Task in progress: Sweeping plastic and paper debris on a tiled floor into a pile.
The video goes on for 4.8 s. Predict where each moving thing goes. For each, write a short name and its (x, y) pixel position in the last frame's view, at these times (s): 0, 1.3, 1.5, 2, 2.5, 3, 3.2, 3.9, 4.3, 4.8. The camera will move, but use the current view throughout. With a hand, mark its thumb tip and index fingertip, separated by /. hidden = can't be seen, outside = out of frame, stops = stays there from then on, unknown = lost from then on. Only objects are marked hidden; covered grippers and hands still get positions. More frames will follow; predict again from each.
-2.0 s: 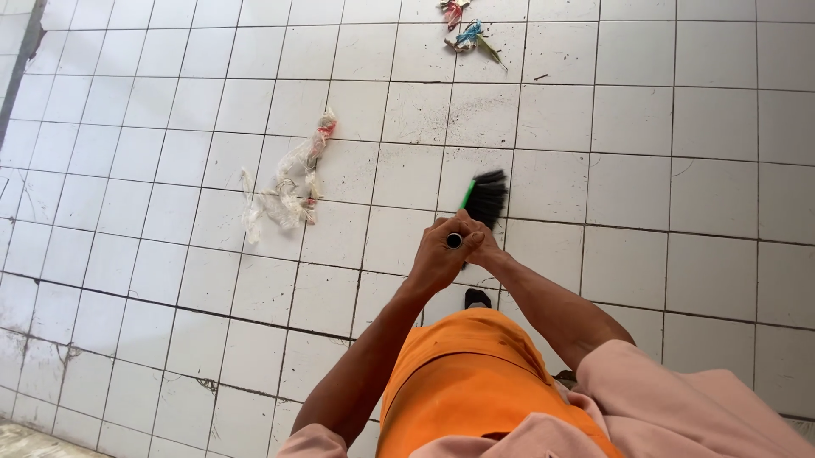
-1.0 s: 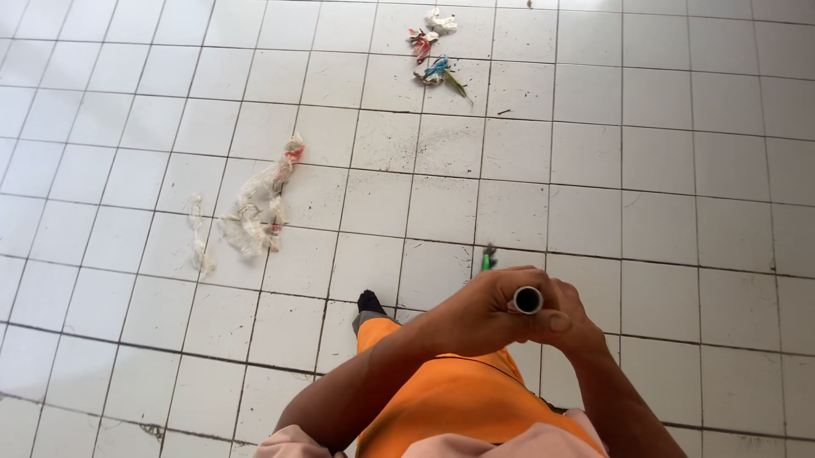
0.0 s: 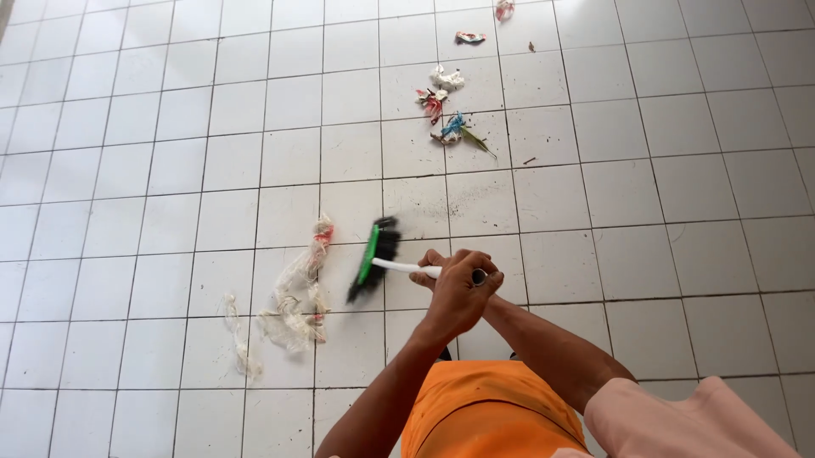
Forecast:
green broom with black bristles and white handle: (387, 265) (617, 225) (528, 191) (324, 166) (514, 121) (713, 131) (670, 119) (442, 48) outside outside
blue plastic wrapper: (452, 126) (452, 126) (452, 126) (452, 126) (452, 126) (452, 126) (452, 126) outside (341, 110) (341, 110)
long green leaf: (474, 139) (474, 139) (474, 139) (474, 139) (474, 139) (474, 139) (474, 139) (400, 2) (317, 130) (317, 130)
brown dry leaf scrap: hidden hidden hidden (423, 136) (423, 136) (423, 136) (423, 136) (397, 21) (290, 149) (290, 149)
left hand: (500, 275)/(492, 272) (643, 275)/(632, 277) (574, 240)/(561, 245) (469, 180)/(455, 184) (688, 122)/(685, 108) (727, 137)/(719, 137) (674, 149)/(668, 140) (566, 66)/(562, 43) outside outside
right hand: (411, 279)/(422, 274) (574, 257)/(593, 255) (510, 230)/(523, 224) (370, 188)/(378, 192) (552, 147)/(556, 159) (658, 175)/(674, 173) (617, 159)/(635, 164) (492, 70)/(490, 76) (560, 16)/(563, 15) (684, 8)/(692, 5)

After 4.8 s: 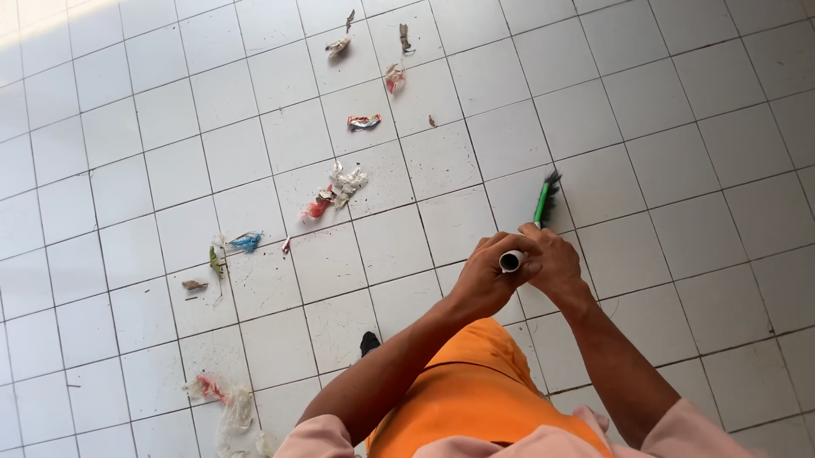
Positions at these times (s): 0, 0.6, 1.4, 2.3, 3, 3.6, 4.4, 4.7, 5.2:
green broom with black bristles and white handle: (541, 214) (405, 180) (237, 169) (472, 20) (217, 39) outside outside outside outside
red printed candy wrapper: (364, 122) (364, 122) (364, 122) (364, 122) outside (227, 171) stops
left hand: (540, 268)/(540, 257) (444, 218)/(439, 198) (342, 142)/(339, 105) (479, 49)/(473, 48) (334, 7)/(332, 8) outside outside outside outside
right hand: (511, 252)/(525, 235) (416, 206)/(415, 200) (293, 176)/(310, 145) (447, 71)/(459, 70) (262, 54)/(276, 59) outside outside outside outside

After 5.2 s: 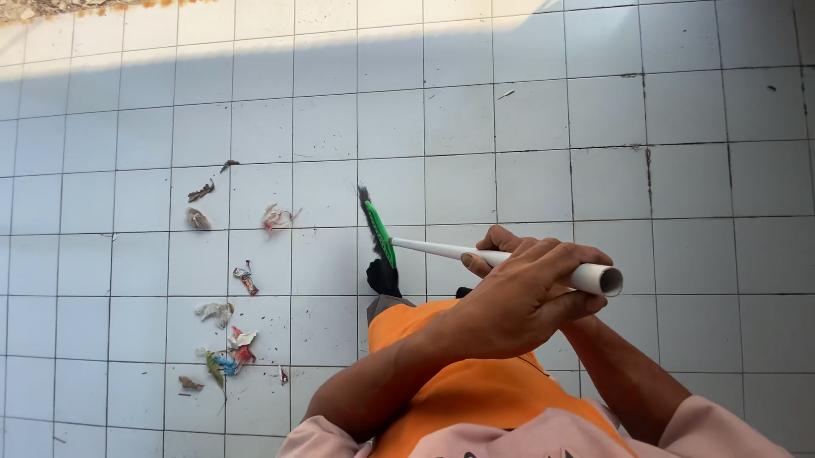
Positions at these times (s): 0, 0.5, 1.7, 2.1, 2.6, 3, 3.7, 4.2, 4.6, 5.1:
green broom with black bristles and white handle: (416, 246) (502, 175) (447, 6) outside outside outside outside outside outside outside
left hand: (599, 299)/(603, 266) (487, 211)/(491, 207) outside outside (711, 5)/(704, 5) outside outside outside outside outside
right hand: (464, 257)/(480, 267) (491, 205)/(505, 209) (495, 40)/(502, 35) (757, 13)/(736, 33) (647, 50)/(663, 48) (557, 23)/(571, 12) outside outside outside outside

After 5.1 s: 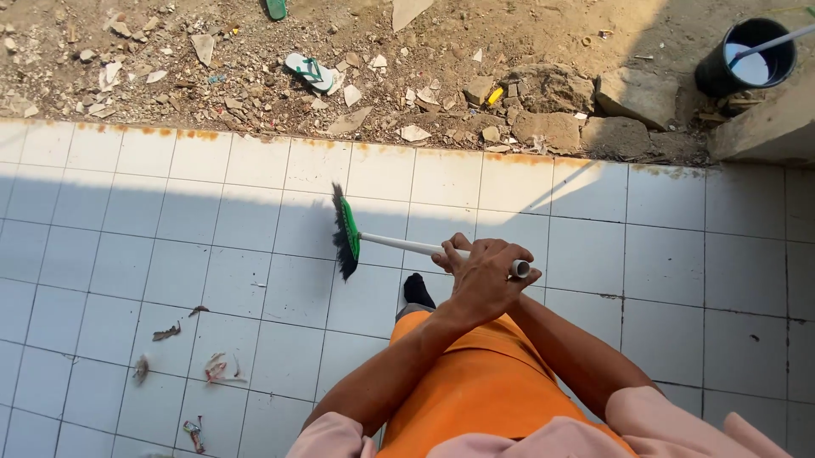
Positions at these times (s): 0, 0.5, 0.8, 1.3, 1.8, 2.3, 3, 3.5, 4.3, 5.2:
green broom with black bristles and white handle: (382, 240) (471, 185) (544, 132) (428, 112) (241, 125) (124, 154) (299, 156) (193, 219) (201, 99) (119, 169)
left hand: (537, 277)/(529, 264) (624, 182)/(607, 179) (634, 121)/(622, 130) (471, 121)/(465, 120) (246, 124)/(243, 124) (259, 57)/(248, 48) (284, 38)/(263, 44) (198, 154)/(182, 165) outside (159, 120)/(148, 135)
right hand: (437, 261)/(446, 259) (508, 192)/(503, 177) (564, 174)/(571, 169) (441, 155)/(440, 150) (278, 168)/(271, 159) (231, 141)/(216, 137) (314, 121)/(311, 130) (233, 192)/(225, 202) (199, 67)/(197, 86) (174, 166)/(166, 176)

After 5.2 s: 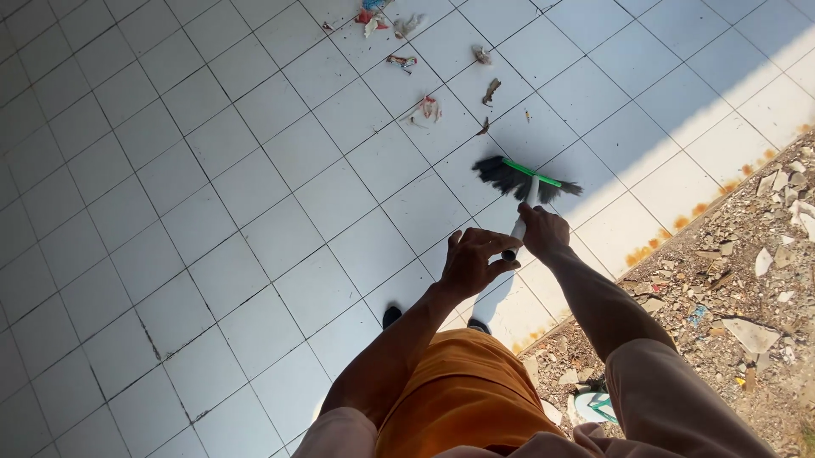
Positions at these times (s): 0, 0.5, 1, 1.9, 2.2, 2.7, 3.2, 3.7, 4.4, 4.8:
green broom with black bristles and white handle: (532, 188) (498, 258) (574, 259) (440, 239) (441, 174) (469, 93) (362, 130) (448, 32) outside (345, 28)
clear and pink plastic wrapper: (428, 108) (428, 108) (428, 108) (428, 108) (428, 108) (428, 108) (428, 108) (442, 2) (579, 15) (579, 15)
small bent dark leaf: (484, 127) (484, 127) (484, 127) (484, 127) (484, 127) outside (624, 33) stops
left hand: (517, 267)/(517, 244) (642, 366)/(652, 328) (618, 353)/(623, 327) (619, 303)/(613, 273) (508, 228)/(501, 206) (445, 135)/(438, 112) (469, 89)/(448, 96) (518, 43)/(501, 48) outside outside
right hand: (521, 226)/(520, 212) (556, 297)/(559, 276) (587, 295)/(589, 282) (503, 268)/(509, 243) (474, 215)/(482, 202) (466, 134)/(472, 122) (395, 145)/(410, 137) (466, 79)/(474, 74) outside (374, 40)/(375, 43)

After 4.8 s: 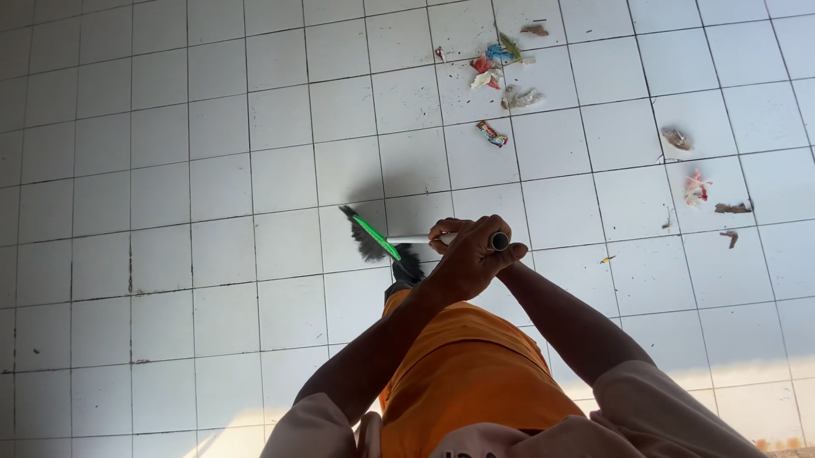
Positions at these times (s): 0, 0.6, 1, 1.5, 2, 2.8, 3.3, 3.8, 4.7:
green broom with black bristles and white handle: (397, 240) (461, 120) (432, 101) (390, 62) outside outside outside outside outside
left hand: (526, 252)/(505, 245) (449, 198)/(452, 190) (412, 75)/(417, 67) (508, 39)/(494, 47) outside/(576, 7) outside outside outside outside
right hand: (428, 246)/(430, 242) (467, 174)/(473, 163) (449, 131)/(461, 118) (428, 91)/(437, 88) (516, 47)/(526, 44) outside outside outside outside

